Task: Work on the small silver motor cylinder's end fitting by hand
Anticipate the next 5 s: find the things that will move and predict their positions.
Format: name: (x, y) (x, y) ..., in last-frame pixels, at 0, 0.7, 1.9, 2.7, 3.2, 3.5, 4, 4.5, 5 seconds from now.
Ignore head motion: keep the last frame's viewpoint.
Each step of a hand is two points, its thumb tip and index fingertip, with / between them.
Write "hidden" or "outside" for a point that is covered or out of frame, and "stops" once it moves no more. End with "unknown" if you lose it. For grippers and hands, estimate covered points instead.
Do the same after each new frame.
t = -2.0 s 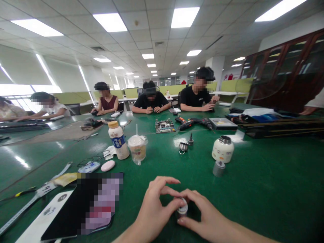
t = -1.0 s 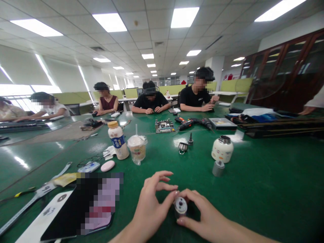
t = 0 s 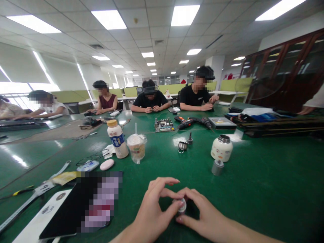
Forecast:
left hand: (179, 202)/(179, 186) (177, 204)/(179, 197) (176, 194)/(170, 183) (178, 203)/(176, 183) (169, 188)/(165, 178) (167, 191)/(164, 175) (179, 202)/(179, 185) (174, 206)/(180, 184) (182, 201)/(177, 191)

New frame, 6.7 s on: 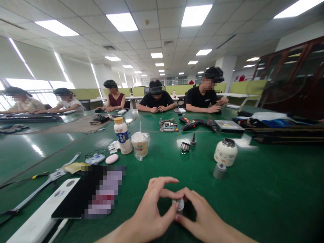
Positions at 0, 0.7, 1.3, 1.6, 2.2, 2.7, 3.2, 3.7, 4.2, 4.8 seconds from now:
left hand: (175, 202)/(179, 185) (166, 193)/(164, 177) (180, 203)/(178, 190) (177, 199)/(174, 187) (180, 208)/(175, 193) (178, 201)/(177, 190) (164, 189)/(160, 178) (173, 192)/(167, 178) (181, 202)/(179, 185) (176, 201)/(178, 184)

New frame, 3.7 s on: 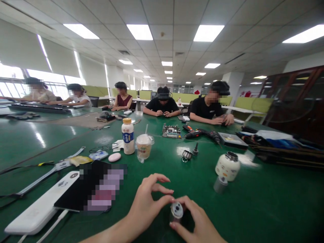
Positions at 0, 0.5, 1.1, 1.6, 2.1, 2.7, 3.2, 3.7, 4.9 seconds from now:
left hand: (173, 198)/(168, 183) (181, 210)/(180, 192) (176, 208)/(179, 190) (164, 199)/(164, 183) (180, 207)/(178, 191) (177, 209)/(181, 192) (165, 193)/(163, 179) (180, 206)/(178, 190) (174, 235)/(168, 228)

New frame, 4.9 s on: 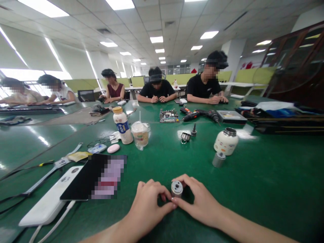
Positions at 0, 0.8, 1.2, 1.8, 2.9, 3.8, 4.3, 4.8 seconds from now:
left hand: (177, 208)/(171, 203) (175, 182)/(177, 181) (180, 186)/(182, 184) (176, 188)/(175, 171) (172, 175)/(168, 163) (176, 185)/(179, 172) (173, 178)/(174, 172) (169, 174)/(166, 164)

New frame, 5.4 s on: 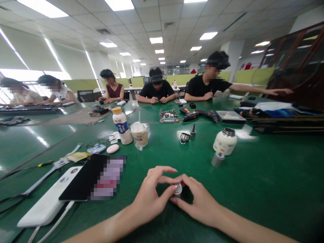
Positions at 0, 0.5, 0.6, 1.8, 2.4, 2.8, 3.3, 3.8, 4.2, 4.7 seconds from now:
left hand: (174, 186)/(176, 175) (175, 182)/(173, 178) (176, 184)/(174, 176) (172, 179)/(170, 172) (174, 187)/(178, 175) (173, 188)/(177, 180) (173, 188)/(177, 181) (172, 180)/(171, 176) (165, 181)/(164, 169) (174, 184)/(174, 178)

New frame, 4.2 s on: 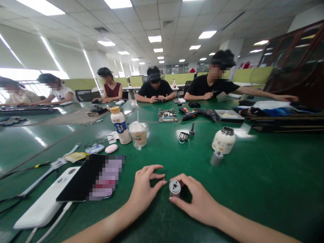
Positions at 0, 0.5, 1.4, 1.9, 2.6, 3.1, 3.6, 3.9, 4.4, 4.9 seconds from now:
tiny silver screw: hidden hidden hidden (168, 175) hidden hidden hidden (177, 171) hidden hidden
left hand: (164, 180)/(163, 169) (173, 184)/(173, 177) (172, 186)/(176, 177) (165, 176)/(163, 170) (173, 185)/(174, 181) (175, 202)/(172, 176) (177, 198)/(180, 185) (177, 199)/(179, 186) (178, 200)/(179, 186) (179, 201)/(181, 185)
right hand: (173, 199)/(172, 187) (173, 199)/(172, 189) (173, 198)/(172, 187) (172, 199)/(172, 187) (173, 199)/(172, 188) (182, 193)/(173, 178) (173, 184)/(171, 187) (180, 172)/(178, 174) (184, 173)/(180, 168) (176, 183)/(174, 183)

